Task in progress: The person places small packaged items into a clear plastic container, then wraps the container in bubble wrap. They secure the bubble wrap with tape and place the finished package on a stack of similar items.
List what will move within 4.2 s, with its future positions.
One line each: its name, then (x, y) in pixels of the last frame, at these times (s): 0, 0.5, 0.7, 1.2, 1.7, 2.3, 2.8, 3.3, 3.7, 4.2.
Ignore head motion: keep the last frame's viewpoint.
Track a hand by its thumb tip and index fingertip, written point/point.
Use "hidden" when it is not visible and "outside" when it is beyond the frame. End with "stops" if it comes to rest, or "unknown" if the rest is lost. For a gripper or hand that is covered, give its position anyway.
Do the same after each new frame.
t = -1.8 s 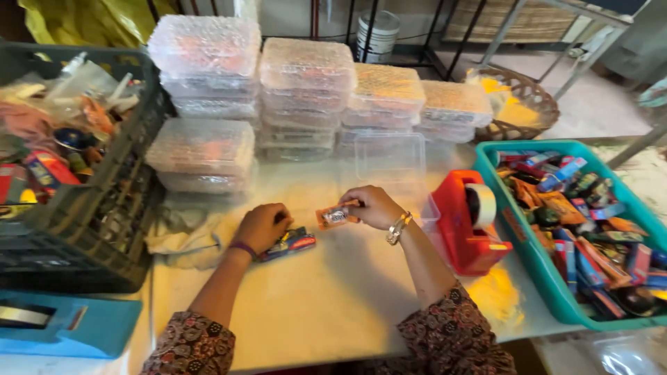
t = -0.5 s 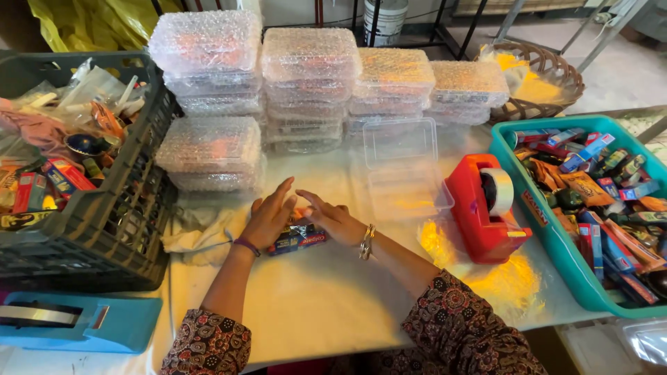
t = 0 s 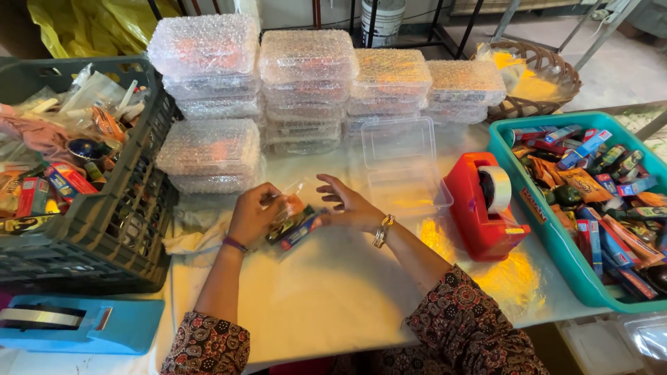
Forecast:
orange sachet: (293, 206) (310, 207) (312, 217) (315, 222) (304, 218) (307, 226) (312, 222) (312, 240) (317, 243) (395, 159)
clear pouch of small toiletries: (295, 222) (322, 211) (323, 219) (331, 218) (320, 220) (322, 226) (324, 228) (324, 241) (323, 245) (403, 168)
left hand: (283, 200)/(279, 199) (296, 202)/(290, 202) (303, 202)/(300, 199) (308, 201)/(311, 202) (297, 194)/(293, 191) (299, 204)/(306, 205) (302, 211)/(304, 218) (310, 216)/(314, 206) (317, 226)/(315, 222) (379, 209)/(368, 182)
right hand: (319, 219)/(319, 178) (339, 209)/(339, 192) (338, 223)/(337, 204) (347, 204)/(350, 184) (341, 224)/(344, 186) (343, 228)/(340, 208) (350, 229)/(357, 218) (335, 230)/(323, 210) (338, 232)/(334, 225) (415, 158)/(417, 160)

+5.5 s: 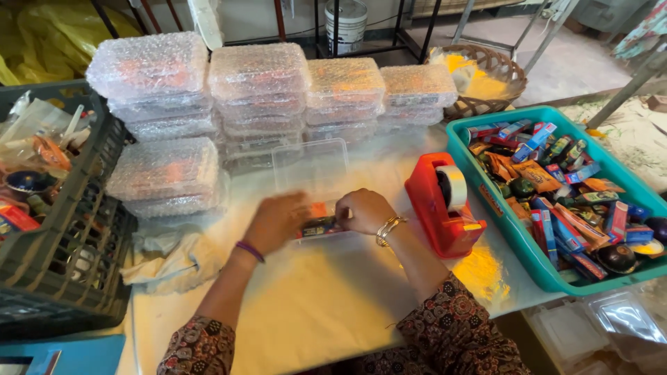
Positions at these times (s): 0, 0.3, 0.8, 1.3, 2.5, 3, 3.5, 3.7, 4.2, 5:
orange sachet: (316, 211) (300, 211) (300, 211) (300, 211) (300, 211) (300, 211) (300, 211) (300, 211) hidden hidden
clear plastic hinged container: (317, 205) (315, 210) (316, 221) (320, 223) (311, 218) stops
bubble wrap sheet: hidden hidden hidden hidden outside outside outside outside (187, 354) (263, 294)
left hand: (311, 214)/(309, 199) (243, 173)/(260, 167) (308, 248)/(311, 212) (306, 250)/(307, 214) unknown
right hand: (340, 224)/(343, 220) (344, 178)/(350, 159) (339, 247)/(320, 212) (346, 246)/(323, 215) (337, 242)/(317, 209) (268, 302)/(253, 284) outside outside (298, 220)/(286, 202) (338, 207)/(327, 187)

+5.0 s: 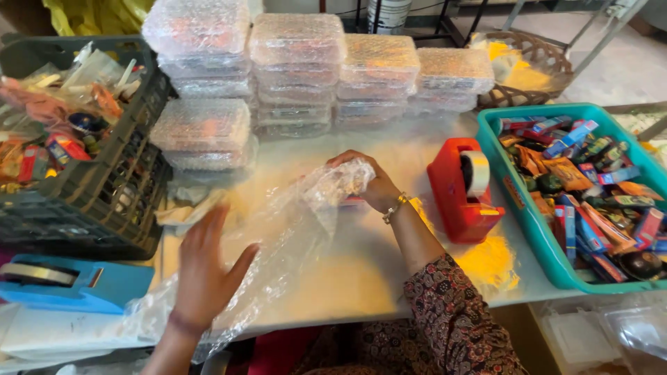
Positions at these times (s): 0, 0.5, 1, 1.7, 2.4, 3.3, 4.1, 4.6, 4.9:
bubble wrap sheet: (271, 245) (283, 217) (278, 210) (273, 230) (259, 200) (266, 200) stops
left hand: (251, 249)/(226, 211) (259, 182)/(255, 180) (273, 181)/(266, 179) (230, 225)/(223, 225) (195, 181)/(200, 166) (311, 186)/(316, 170) (317, 213)/(322, 181) (320, 224)/(318, 170) (322, 227)/(316, 168)
right hand: (346, 182)/(338, 162) (370, 160)/(364, 147) (315, 211)/(315, 194) (323, 227)/(335, 166) (328, 228)/(341, 164) (353, 199)/(347, 191) (314, 206)/(322, 203) (332, 205)/(336, 203) (368, 206)/(369, 202)

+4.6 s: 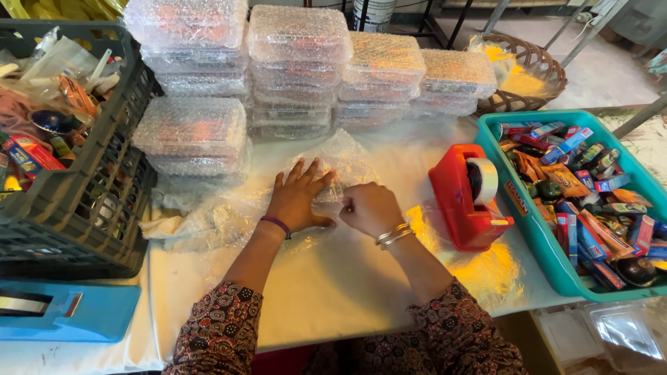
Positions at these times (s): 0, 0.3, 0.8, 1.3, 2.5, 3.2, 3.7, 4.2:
clear plastic hinged container: (331, 193) (331, 193) (335, 183) (322, 178) (341, 206) (359, 203) (357, 173) (392, 146)
bubble wrap sheet: (281, 208) (284, 207) (295, 200) (290, 191) (276, 215) (297, 214) (303, 222) (309, 214)
left hand: (333, 230)/(333, 171) (335, 233)/(330, 168) (327, 201)/(307, 162) (316, 186)/(304, 167) (347, 227)/(343, 193) (302, 192)/(298, 185) (310, 192)/(303, 175) (315, 230)/(297, 173)
right hand: (348, 210)/(352, 208) (386, 213)/(385, 208) (349, 202)/(358, 145) (343, 180)/(357, 168) (394, 156)/(373, 162) (394, 157)/(369, 161) (394, 145)/(369, 151) (410, 143)/(419, 134)

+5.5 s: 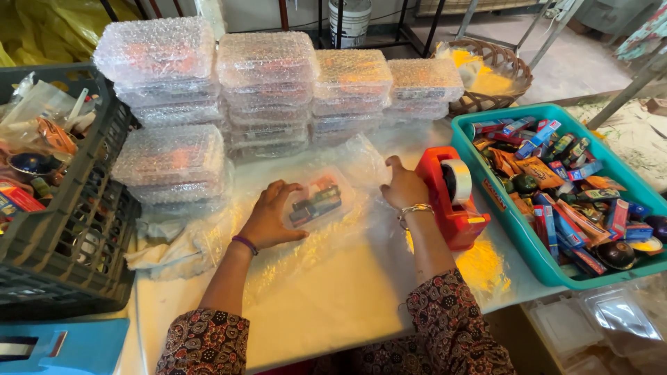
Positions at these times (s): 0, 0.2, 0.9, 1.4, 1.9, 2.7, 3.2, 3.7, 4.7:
clear plastic hinged container: (315, 202) (318, 207) (320, 210) (321, 208) (317, 210) (331, 200) (326, 201) (326, 201) (327, 210)
bubble wrap sheet: (307, 219) (310, 220) (305, 214) (308, 216) (285, 219) (327, 210) stops
left hand: (305, 235)/(299, 187) (304, 243)/(303, 189) (296, 177)/(294, 175) (285, 187)/(282, 174) (224, 248)/(201, 249) (326, 182)/(314, 174) (310, 195)/(309, 182) (341, 220)/(327, 175) (343, 231)/(327, 183)
right hand: (384, 187)/(389, 161) (394, 179)/(400, 143) (327, 227)/(325, 193) (331, 228)/(330, 189) (336, 227)/(330, 183) (342, 209)/(337, 167) (335, 207)/(333, 179) (335, 206)/(338, 170) (477, 207)/(477, 209)

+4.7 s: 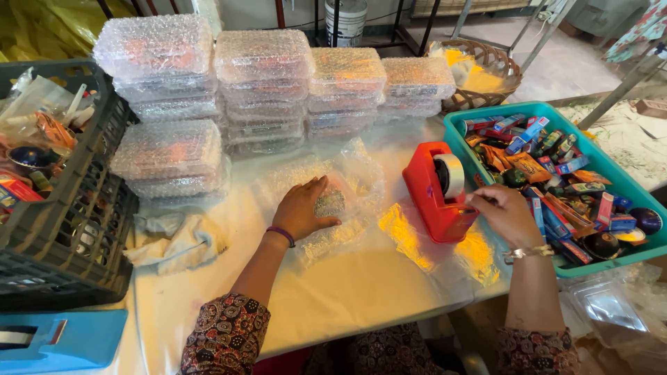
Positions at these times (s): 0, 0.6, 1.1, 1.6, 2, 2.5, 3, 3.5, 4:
strip of clear tape: (463, 198) (472, 217) (429, 230) (336, 186) (338, 188) (334, 184) hidden hidden hidden
left hand: (339, 223)/(324, 176) (338, 223)/(324, 175) (338, 222)/(324, 176) (336, 223)/(324, 177) (336, 223)/(323, 177) (338, 223)/(325, 176) (339, 222)/(326, 175) (341, 191)/(343, 156) (308, 161)/(310, 161)
right hand: (470, 199)/(470, 201) (474, 224)/(497, 203) (429, 232)/(445, 216) (338, 187)/(346, 169) (342, 189)/(353, 166) (333, 184)/(350, 179) (350, 186)/(357, 179) (375, 165)/(381, 156) (340, 190)/(352, 164)

